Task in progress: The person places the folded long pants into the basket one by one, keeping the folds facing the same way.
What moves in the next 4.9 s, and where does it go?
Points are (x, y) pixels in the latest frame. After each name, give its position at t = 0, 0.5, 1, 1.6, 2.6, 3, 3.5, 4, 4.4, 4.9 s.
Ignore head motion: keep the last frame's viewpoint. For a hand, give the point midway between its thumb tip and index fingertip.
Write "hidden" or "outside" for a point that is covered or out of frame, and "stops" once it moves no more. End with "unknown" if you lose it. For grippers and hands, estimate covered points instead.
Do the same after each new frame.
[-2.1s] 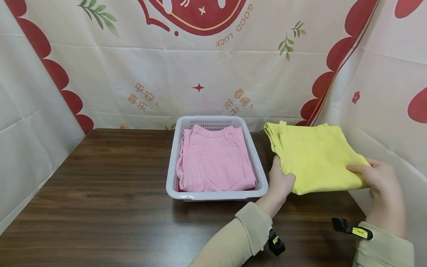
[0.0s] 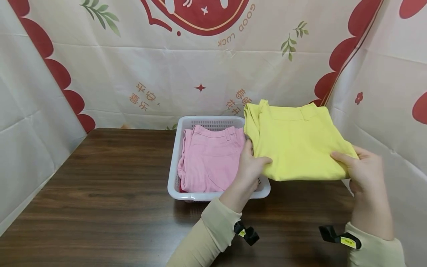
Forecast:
folded yellow pants: (298, 141) (287, 139) (279, 137) (259, 136) (225, 143) (220, 145) (218, 152) stops
left hand: (273, 148) (261, 145) (254, 143) (234, 144) (204, 148) (199, 149) (197, 152) stops

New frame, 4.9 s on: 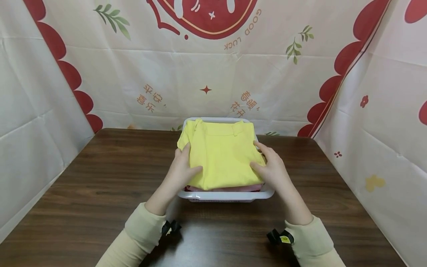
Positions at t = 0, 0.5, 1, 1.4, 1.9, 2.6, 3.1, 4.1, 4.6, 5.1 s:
left hand: (200, 153) (202, 158) (207, 159) (208, 160) (209, 162) (207, 140) (204, 128) (207, 129) (209, 133) (208, 135)
right hand: (260, 152) (256, 158) (252, 161) (252, 162) (252, 163) (253, 153) (252, 141) (250, 137) stops

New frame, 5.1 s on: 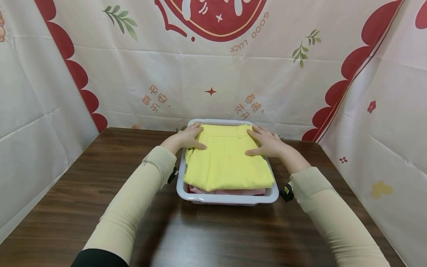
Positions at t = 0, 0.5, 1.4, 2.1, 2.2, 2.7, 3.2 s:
left hand: (212, 136) (213, 138) (213, 139) (208, 154) stops
right hand: (253, 140) (251, 141) (251, 143) (258, 159) stops

